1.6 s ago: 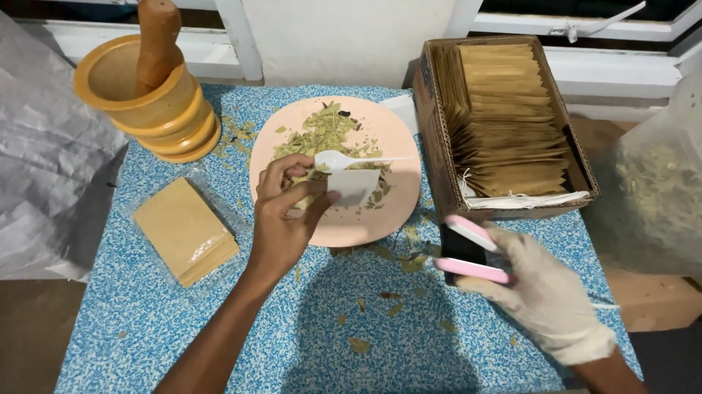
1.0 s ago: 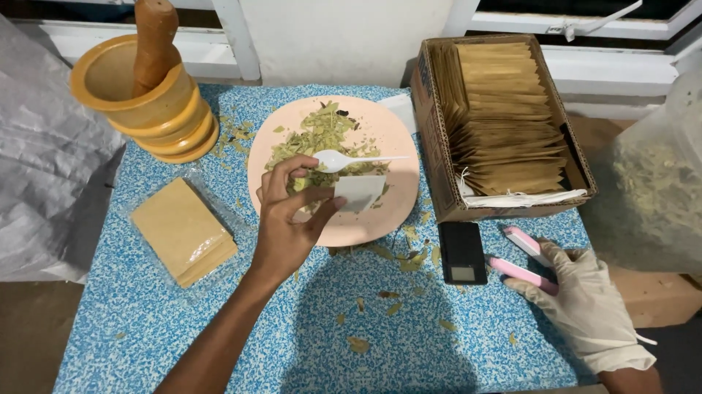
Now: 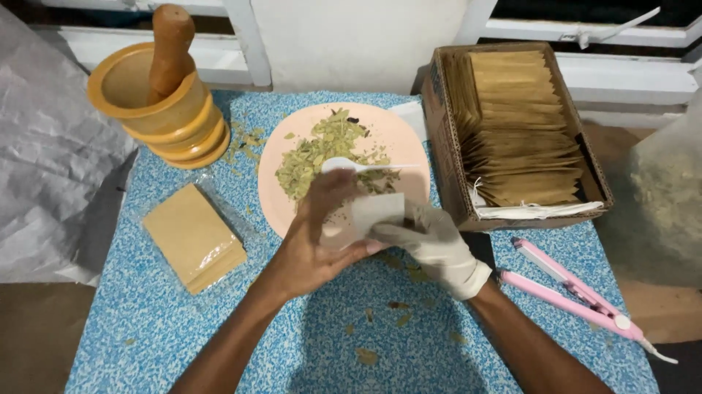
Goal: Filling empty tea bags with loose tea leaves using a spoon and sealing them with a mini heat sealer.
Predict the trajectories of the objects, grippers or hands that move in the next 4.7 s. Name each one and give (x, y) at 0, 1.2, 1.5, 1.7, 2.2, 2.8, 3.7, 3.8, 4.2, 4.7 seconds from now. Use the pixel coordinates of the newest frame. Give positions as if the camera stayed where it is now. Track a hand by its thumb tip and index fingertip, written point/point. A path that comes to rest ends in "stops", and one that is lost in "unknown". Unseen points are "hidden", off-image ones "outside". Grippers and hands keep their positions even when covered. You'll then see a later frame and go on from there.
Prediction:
white filled tea bag: (377, 214) (310, 183) (287, 172) (281, 171) (280, 171) (275, 171) (311, 190) (318, 192) (336, 211) (338, 212)
brown paper pouch: hidden hidden hidden hidden hidden hidden (351, 231) (355, 236) (361, 255) (371, 256)
left hand: (375, 244)/(357, 189) (314, 198)/(320, 192) (291, 182)/(294, 179) (286, 178)/(291, 179) (285, 177)/(290, 179) (281, 179)/(285, 179) (316, 202)/(319, 198) (324, 207)/(328, 202) (352, 216)/(348, 217) (358, 225)/(345, 219)
right hand: (375, 226)/(371, 219) (332, 255)/(336, 241) (288, 226)/(261, 235) (276, 225)/(245, 241) (244, 235)/(215, 251) (243, 255)/(241, 258) (403, 220)/(392, 216) (400, 213)/(388, 209) (387, 221)/(379, 217) (392, 224)/(389, 217)

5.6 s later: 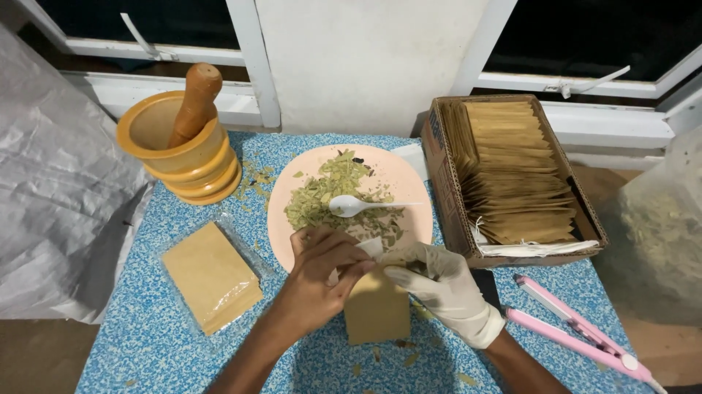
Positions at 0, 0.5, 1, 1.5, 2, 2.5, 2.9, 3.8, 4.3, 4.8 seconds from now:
white filled tea bag: (361, 254) (359, 256) (363, 263) (365, 264) (368, 266) (305, 221) (335, 248) (339, 262) (344, 244) (298, 235)
brown paper pouch: (377, 303) (376, 302) (374, 306) (378, 308) (375, 317) (399, 229) (373, 230) (362, 237) (354, 220) (361, 225)
left hand: (370, 268)/(364, 272) (369, 268)/(362, 275) (375, 277)/(368, 278) (377, 281)/(372, 281) (381, 285)/(374, 285) (329, 228)/(321, 231) (361, 251)/(348, 255) (363, 254)/(361, 262) (356, 249)/(351, 253) (322, 224)/(324, 228)
right hand: (388, 272)/(380, 260) (386, 273)/(381, 258) (383, 269)/(377, 274) (386, 272)/(375, 273) (389, 274)/(387, 288) (424, 230)/(425, 240) (384, 255)/(386, 245) (379, 250)/(379, 236) (404, 236)/(402, 224) (415, 233)/(411, 218)

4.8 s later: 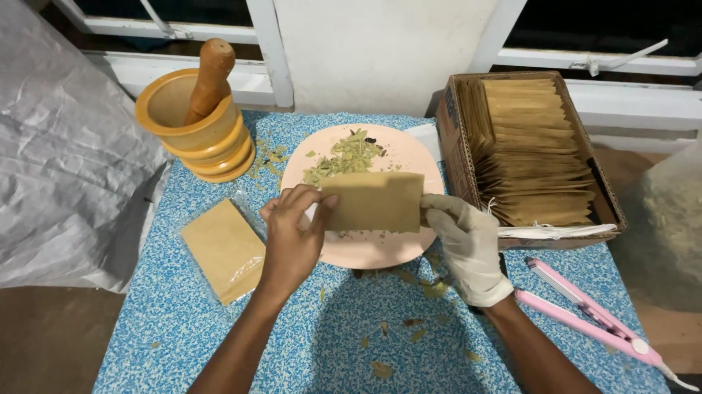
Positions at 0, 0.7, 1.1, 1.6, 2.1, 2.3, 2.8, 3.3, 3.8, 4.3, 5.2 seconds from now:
brown paper pouch: (372, 202) (376, 207) (375, 207) (376, 208) (378, 207) (378, 207) (377, 207) (377, 212) (382, 204) (383, 207) (388, 212)
left hand: (333, 201)/(336, 205) (337, 203)/(340, 212) (337, 204)/(340, 211) (337, 203)/(340, 212) (338, 204)/(339, 213) (338, 205)/(339, 213) (338, 203)/(339, 213) (339, 204)/(339, 213) (344, 209)/(340, 214) stops
right hand: (425, 212)/(422, 197) (418, 208)/(422, 202) (412, 215)/(418, 203) (415, 214)/(419, 206) (418, 215)/(426, 204) (420, 214)/(426, 202) (416, 217)/(424, 204) (424, 221)/(423, 211) (425, 219)/(425, 202) (424, 231)/(414, 208) (426, 222)/(416, 222)

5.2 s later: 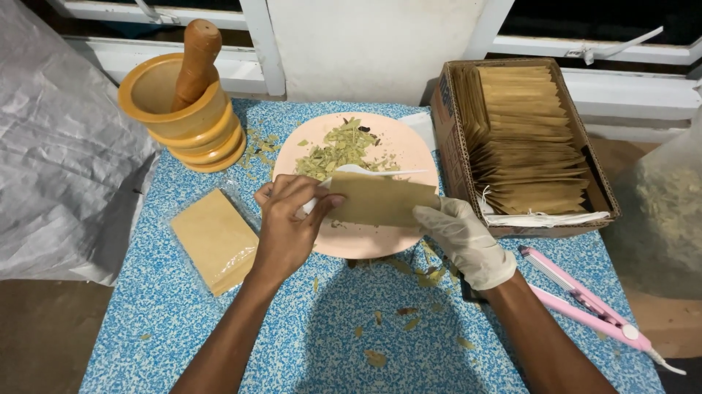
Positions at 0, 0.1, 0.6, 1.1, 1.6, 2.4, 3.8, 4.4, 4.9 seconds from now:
white filled tea bag: (310, 201) (311, 201) (308, 201) (312, 200) (322, 187) (322, 186) (321, 184) (320, 184) (313, 173)
left hand: (339, 198)/(338, 200) (339, 197)/(337, 201) (336, 197)/(336, 203) (340, 200)/(340, 205) (334, 194)/(338, 196) (334, 194)/(336, 196) (332, 193)/(335, 194) (331, 192)/(333, 192) (325, 192)/(325, 178)
right hand: (421, 210)/(411, 210) (418, 214)/(411, 212) (415, 212)/(407, 223) (409, 223)/(408, 225) (405, 226)/(398, 226) (413, 217)/(403, 222) (429, 224)/(424, 210) (430, 224)/(418, 208) (428, 220)/(411, 201)

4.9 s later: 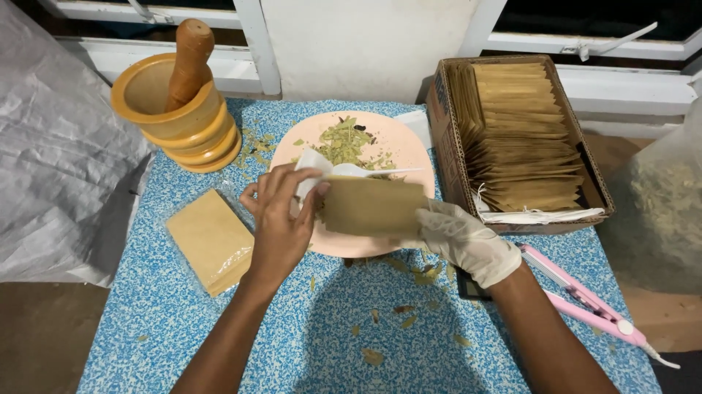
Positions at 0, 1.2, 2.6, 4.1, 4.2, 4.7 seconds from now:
white filled tea bag: (310, 172) (381, 201) (366, 196) (406, 205) (405, 207) (398, 216)
brown paper pouch: (373, 207) (355, 237) (344, 225) (343, 222) stops
left hand: (323, 191)/(322, 176) (394, 287)/(380, 209) (385, 252)/(362, 201) (388, 249)/(352, 192) (387, 250)/(351, 192) (381, 246)/(349, 190)
right hand: (426, 217)/(409, 199) (397, 254)/(355, 249) (409, 249)/(382, 226) (394, 213)/(406, 183) (389, 216)/(405, 185) (370, 231)/(384, 196)

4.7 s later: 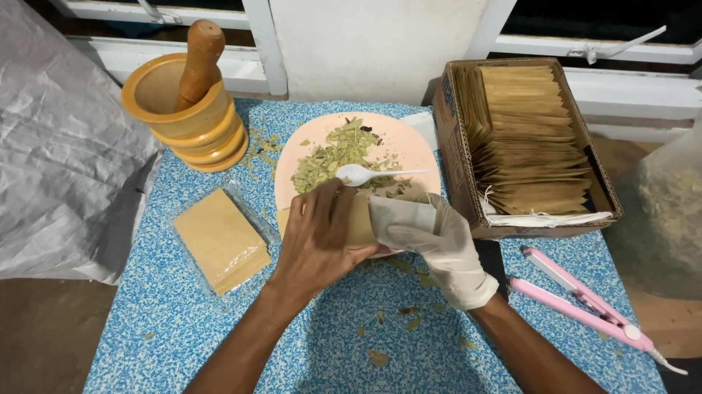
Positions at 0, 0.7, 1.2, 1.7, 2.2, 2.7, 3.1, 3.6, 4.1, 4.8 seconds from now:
white filled tea bag: (403, 220) (400, 225) (399, 226) (396, 226) (396, 228) (389, 233) (387, 233) (390, 232) (387, 236) (389, 245)
left hand: (385, 250)/(353, 193) (381, 249)/(350, 193) (394, 256)/(363, 201) (396, 261)/(364, 202) (395, 260)/(365, 205) (389, 265)/(364, 205) (385, 266)/(364, 205) (384, 266)/(364, 206) (386, 270)/(365, 209) (387, 278)/(368, 210)
right hand: (374, 235)/(388, 199) (372, 236)/(386, 197) (371, 241)/(383, 200) (375, 242)/(387, 201) (377, 232)/(392, 200) (402, 216)/(394, 193) (421, 219)/(401, 213) (406, 210)/(399, 217) (412, 224)/(369, 213) (398, 251)/(383, 231)

